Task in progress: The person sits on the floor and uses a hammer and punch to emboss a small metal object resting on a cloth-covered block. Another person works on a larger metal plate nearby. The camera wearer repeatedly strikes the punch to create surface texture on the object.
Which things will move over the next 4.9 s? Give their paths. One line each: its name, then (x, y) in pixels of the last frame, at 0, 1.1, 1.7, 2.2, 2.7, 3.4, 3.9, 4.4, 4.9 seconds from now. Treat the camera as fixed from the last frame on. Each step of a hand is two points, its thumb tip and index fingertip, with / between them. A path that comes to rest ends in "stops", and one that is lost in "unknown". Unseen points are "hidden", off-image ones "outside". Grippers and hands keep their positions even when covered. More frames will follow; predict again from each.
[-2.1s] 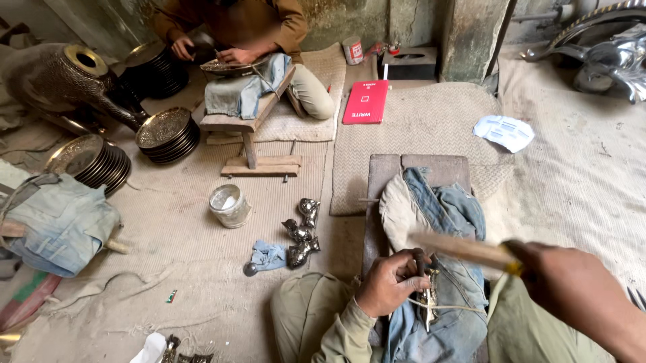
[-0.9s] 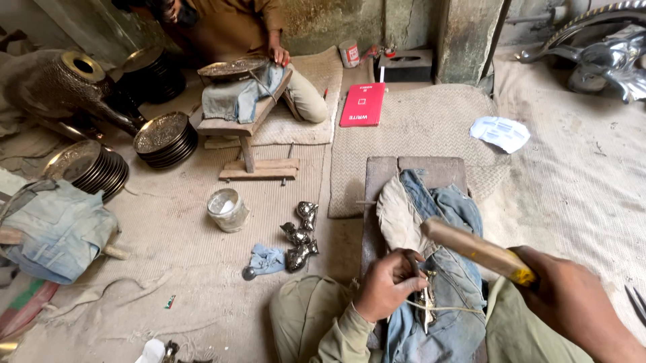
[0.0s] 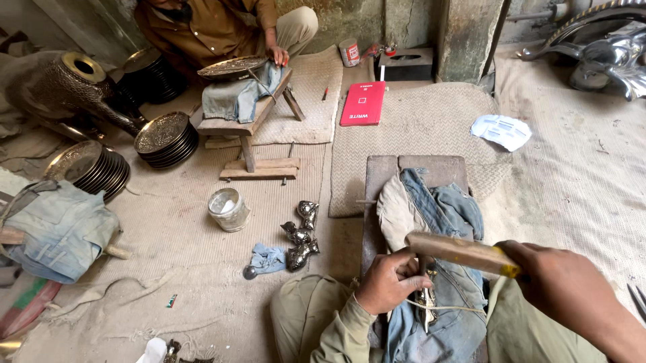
bar-shaped mallet with yellow band: (472, 255) (474, 241) (485, 236) (473, 250) (476, 255) (511, 279) (534, 262) (504, 271) (509, 269)
left hand: (431, 282)/(428, 266) (429, 282)/(430, 263) (429, 281)/(430, 260) (430, 281)/(430, 263) (426, 282)/(427, 263) (433, 284)/(442, 259) (438, 284)/(440, 258) (437, 284)/(445, 255) (426, 271)/(430, 250)
right hand: (517, 270)/(505, 246) (514, 272)/(503, 247) (519, 263)/(513, 239) (521, 271)/(511, 252) (525, 275)/(509, 248) (524, 317)/(528, 284) (540, 299)/(536, 257) (538, 304)/(526, 262) (545, 304)/(531, 257)

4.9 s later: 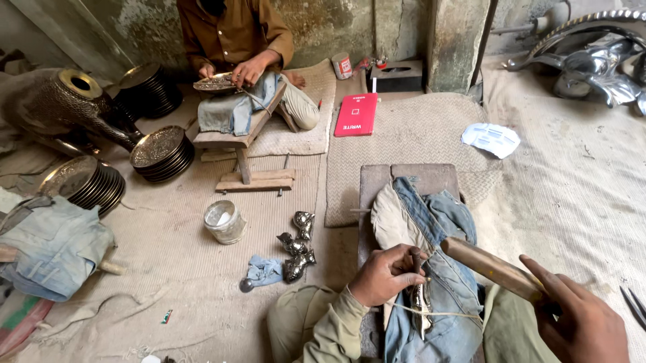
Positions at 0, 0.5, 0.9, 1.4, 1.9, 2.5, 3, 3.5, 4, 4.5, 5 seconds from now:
bar-shaped mallet with yellow band: (502, 273) (486, 249) (471, 222) (466, 241) (467, 237) (463, 239) (464, 235) (473, 211) (462, 238) (461, 240) (462, 233)
right hand: (538, 307)/(522, 261) (527, 284)/(508, 231) (510, 254)/(482, 217) (514, 255)/(478, 219) (515, 251)/(483, 222) (506, 250)/(474, 217) (509, 254)/(479, 218) (498, 247)/(484, 206) (511, 255)/(479, 221) (508, 254)/(477, 224) (501, 253)/(478, 213)

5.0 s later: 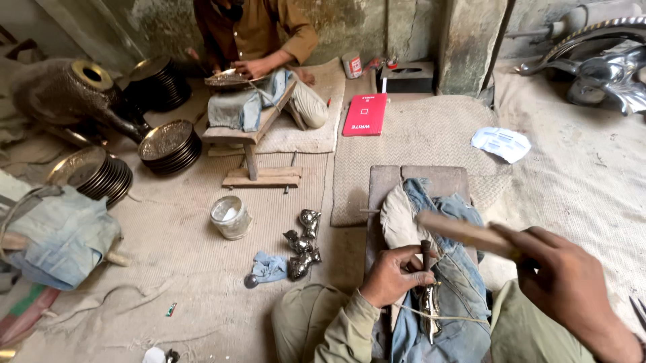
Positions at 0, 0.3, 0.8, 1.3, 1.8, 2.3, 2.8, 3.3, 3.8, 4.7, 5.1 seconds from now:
bar-shaped mallet with yellow band: (474, 236) (495, 252) (406, 266) (458, 265) (478, 277) (490, 274) (482, 235) (483, 247) (486, 249) (485, 257) (494, 253)
dark steel punch: (426, 257) (404, 247) (401, 247) (407, 263) (415, 254) (438, 257) (439, 257) (440, 259) (440, 257) (442, 259) (444, 260)
left hand: (433, 276)/(434, 254) (415, 264)/(412, 246) (409, 269)/(405, 252) (411, 279)/(409, 263) (431, 271)/(423, 255) (450, 276)/(441, 257) (448, 274)/(442, 261) stops
right hand: (514, 259)/(492, 216) (515, 291)/(512, 250) (428, 292)/(431, 271) (440, 297)/(447, 292) (464, 308)/(473, 295) (509, 319)/(511, 283) (528, 270)/(498, 222) (529, 286)/(506, 262) (534, 288)/(511, 255) (537, 286)/(511, 247) (533, 284)/(520, 249)

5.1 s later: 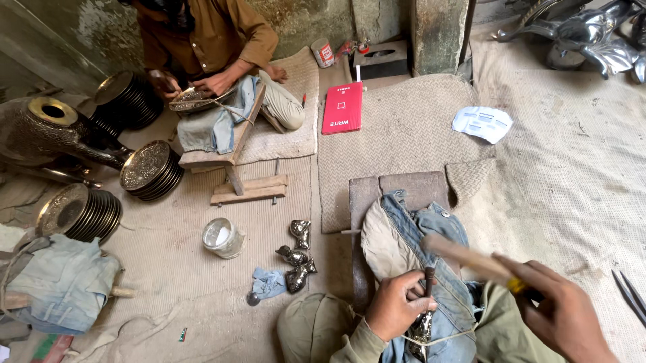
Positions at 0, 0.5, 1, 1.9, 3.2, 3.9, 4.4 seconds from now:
bar-shaped mallet with yellow band: (477, 265) (490, 257) (472, 276) (480, 274) (480, 276) (469, 263) (457, 273)
right hand: (515, 295)/(502, 261) (519, 300)/(500, 261) (516, 308)/(501, 274) (506, 302)/(490, 264) (513, 312)/(491, 268) (478, 298)/(489, 282) (483, 286)/(474, 262)

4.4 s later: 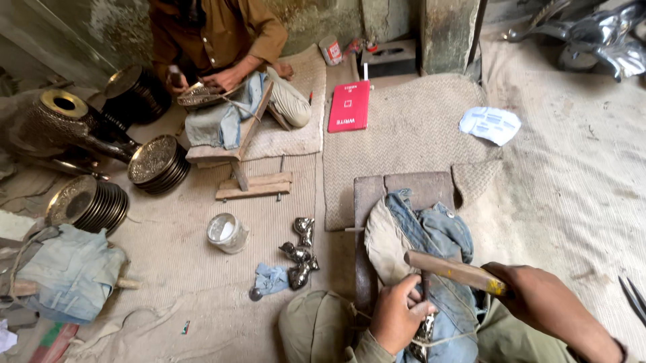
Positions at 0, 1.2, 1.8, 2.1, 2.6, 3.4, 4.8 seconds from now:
bar-shaped mallet with yellow band: (462, 274) (463, 274) (468, 255) (475, 243) (462, 277) (466, 269) (478, 269)
right hand: (488, 288)/(480, 263) (491, 290)/(483, 269) (481, 283)/(479, 262) (478, 278)/(480, 260) (485, 291)/(478, 270) (492, 294)/(480, 269) (502, 302)/(491, 280)

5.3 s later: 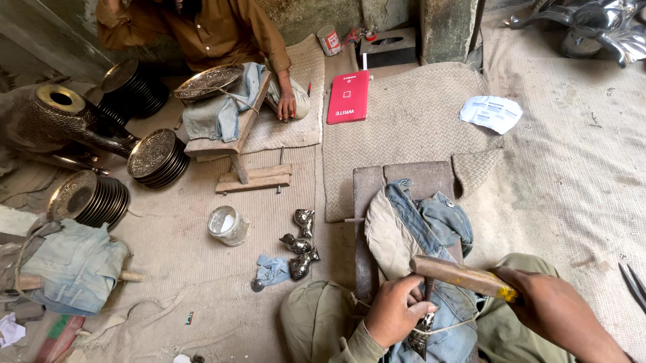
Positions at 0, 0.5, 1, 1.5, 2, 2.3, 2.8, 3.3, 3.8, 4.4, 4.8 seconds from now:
bar-shaped mallet with yellow band: (469, 279) (482, 286) (475, 281) (478, 280) (481, 277) (491, 267) (481, 276) (481, 283) (483, 286) (488, 282) (481, 284)
dark steel punch: (428, 289) (421, 290) (421, 294) (423, 293) (424, 295) (425, 294) (424, 292) (425, 297) (426, 297) (423, 302) (422, 302)
left hand: (434, 308)/(428, 288) (430, 308)/(426, 291) (433, 312)/(424, 293) (434, 314)/(423, 296) (433, 314)/(422, 295) (434, 313)/(424, 295) (433, 312)/(424, 289) (434, 314)/(426, 295) (433, 316)/(424, 292) (431, 318)/(426, 297) (431, 319)/(424, 301)
right hand: (504, 293)/(494, 267) (519, 315)/(510, 281) (502, 319)/(494, 279) (522, 299)/(492, 260) (524, 302)/(499, 261) (517, 300)/(504, 261) (528, 303)/(503, 264) (532, 306)/(501, 265) (516, 305)/(497, 269) (531, 309)/(504, 272) (529, 310)/(501, 270)

